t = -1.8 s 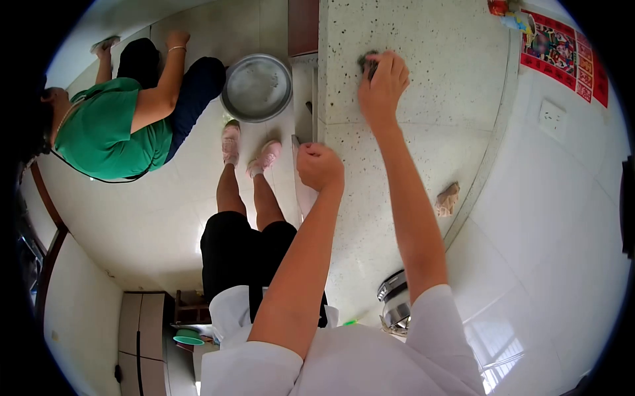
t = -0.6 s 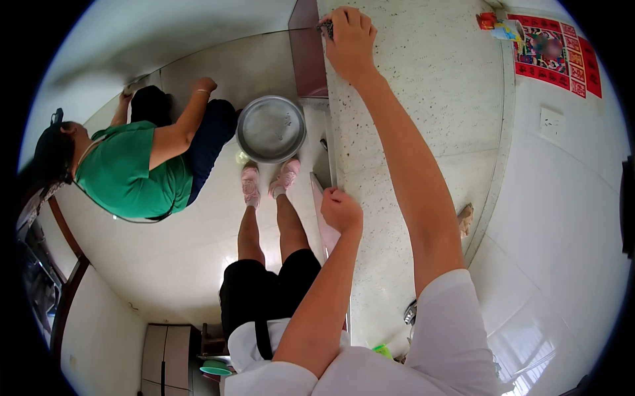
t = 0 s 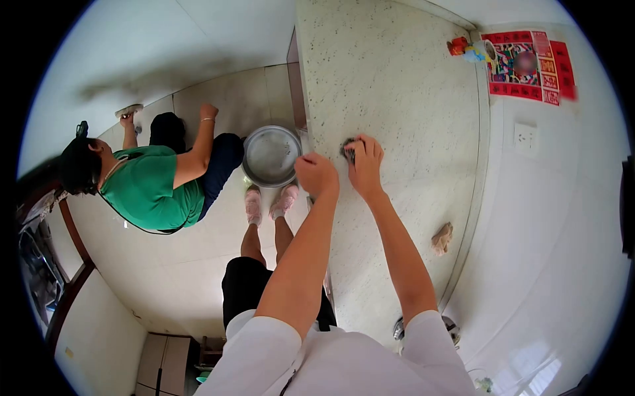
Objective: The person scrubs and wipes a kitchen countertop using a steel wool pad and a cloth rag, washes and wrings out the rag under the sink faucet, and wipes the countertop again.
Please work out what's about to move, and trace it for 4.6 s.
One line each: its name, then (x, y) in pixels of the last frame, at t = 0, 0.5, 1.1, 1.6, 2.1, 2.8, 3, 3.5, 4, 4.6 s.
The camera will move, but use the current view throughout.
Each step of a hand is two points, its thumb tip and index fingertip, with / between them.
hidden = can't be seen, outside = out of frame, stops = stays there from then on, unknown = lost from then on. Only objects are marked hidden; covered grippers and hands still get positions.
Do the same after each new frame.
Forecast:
gray steel wool pad: (350, 150) (306, 57) (326, 43) (317, 55) (363, 56) (339, 21) (386, 32) (418, 34) (398, 25) (324, 10)
left hand: (308, 153)/(311, 159) (304, 155)/(307, 156) (307, 156)/(308, 156) (309, 154)/(308, 156) (308, 154)/(308, 155) (307, 152)/(307, 154) (306, 154)/(303, 157) (300, 156)/(298, 158) (305, 153)/(303, 154) (307, 154)/(302, 155)
right hand: (353, 159)/(346, 150) (307, 60)/(303, 56) (327, 42)/(328, 37) (319, 53)/(318, 45) (360, 56)/(361, 51) (349, 24)/(350, 18) (383, 32)/(384, 27) (411, 34)/(415, 30) (389, 28)/(390, 19) (339, 13)/(335, 10)

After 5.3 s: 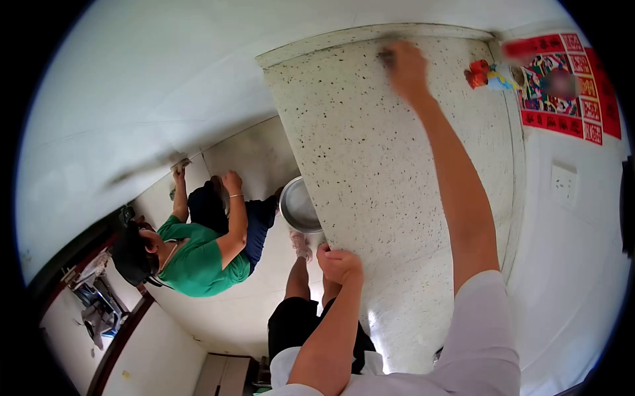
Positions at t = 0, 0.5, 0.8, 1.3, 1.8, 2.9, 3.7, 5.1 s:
gray steel wool pad: (388, 57) (363, 55) (266, 82) (252, 85) (271, 71) (437, 94) (446, 111) (482, 145)
left hand: (328, 252)/(329, 248) (328, 251)/(327, 248) (328, 252)/(327, 248) (318, 259)/(318, 255) (311, 262)/(311, 257) (323, 255)/(318, 249) (321, 254)/(320, 250) (328, 255)/(329, 253)
right hand: (377, 61)/(371, 55) (357, 56)/(354, 48) (272, 81)/(271, 76) (259, 86)/(257, 78) (278, 71)/(277, 61) (434, 95)/(439, 84) (450, 114)/(457, 104) (482, 147)/(489, 139)

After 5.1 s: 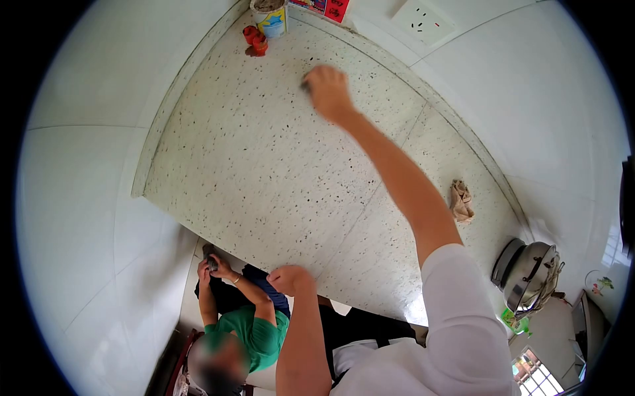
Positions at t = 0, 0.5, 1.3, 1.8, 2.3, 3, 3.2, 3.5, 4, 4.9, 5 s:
gray steel wool pad: (310, 85) (321, 71) (357, 84) (415, 117) (409, 121) (429, 123) (420, 129) (423, 126) (407, 166) (427, 259) (427, 259)
beige cloth rag: (461, 201) (461, 201) (461, 201) (461, 201) (461, 201) (461, 201) (461, 201) (461, 201) (461, 201) (459, 187) (457, 173)
right hand: (313, 86)/(310, 75) (322, 72)/(322, 62) (364, 84)/(359, 80) (414, 120)/(410, 112) (410, 123)/(406, 117) (428, 127)/(426, 118) (421, 135)/(418, 126) (424, 131)/(420, 122) (410, 173)/(405, 169) (453, 191)/(465, 183) (452, 176)/(464, 168)

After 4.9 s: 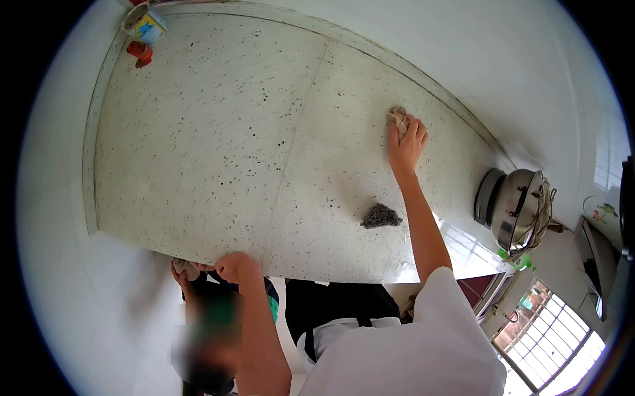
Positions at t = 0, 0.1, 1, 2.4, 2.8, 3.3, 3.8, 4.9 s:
beige cloth rag: (401, 123) (393, 107) (151, 74) (99, 229) (112, 239) (176, 262) (267, 281) (256, 240)
left hand: (219, 272)/(228, 263) (219, 271)/(228, 263) (220, 269)/(225, 266) (220, 266)/(222, 263) (225, 262)/(226, 260) (229, 263)/(231, 254) (223, 259)/(232, 246) (221, 263)/(236, 255)
right hand: (390, 128)/(404, 115) (384, 111)/(397, 99) (151, 84)/(147, 68) (107, 232)/(97, 229) (121, 236)/(112, 241) (183, 258)/(176, 262) (273, 284)/(261, 282) (258, 246)/(246, 241)

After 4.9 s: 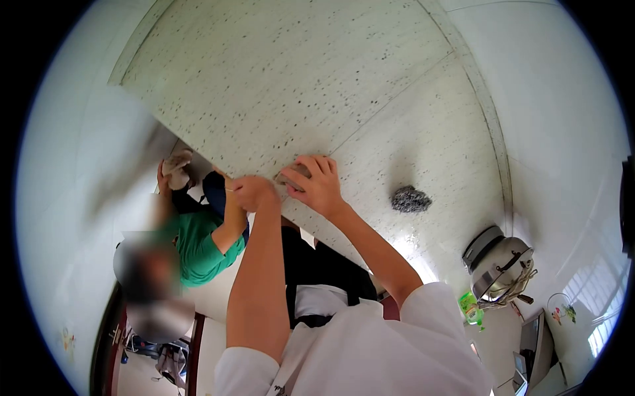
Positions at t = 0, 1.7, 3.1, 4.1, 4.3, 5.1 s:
beige cloth rag: (296, 176) hidden hidden (431, 99) stops
small stool with floral cloth cover: hidden outside outside (247, 363) (254, 373) (290, 311)

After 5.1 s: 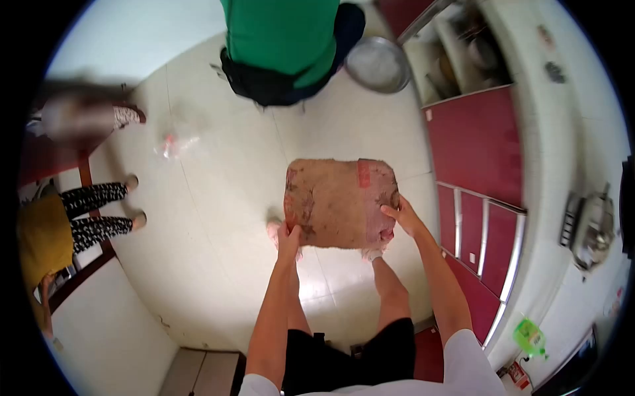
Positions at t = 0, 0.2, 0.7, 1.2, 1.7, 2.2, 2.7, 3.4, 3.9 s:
beige cloth rag: (545, 38) (545, 38) (545, 38) (545, 38) (545, 38) (540, 31) (502, 12) outside outside
small stool with floral cloth cover: (340, 204) (345, 204) (335, 230) (323, 226) stops
left hand: (297, 225)/(297, 218) (312, 229)/(310, 223) (308, 253)/(301, 244) (183, 220)/(166, 200) (289, 188)/(289, 193) (434, 32)/(418, 28) (472, 27)/(462, 29) (458, 12)/(451, 10) outside
right hand: (381, 206)/(382, 193) (371, 207)/(374, 199) (361, 233)/(370, 222) (538, 195)/(543, 172) (587, 84)/(591, 88) (540, 24)/(548, 28) (507, 8)/(510, 3) outside outside

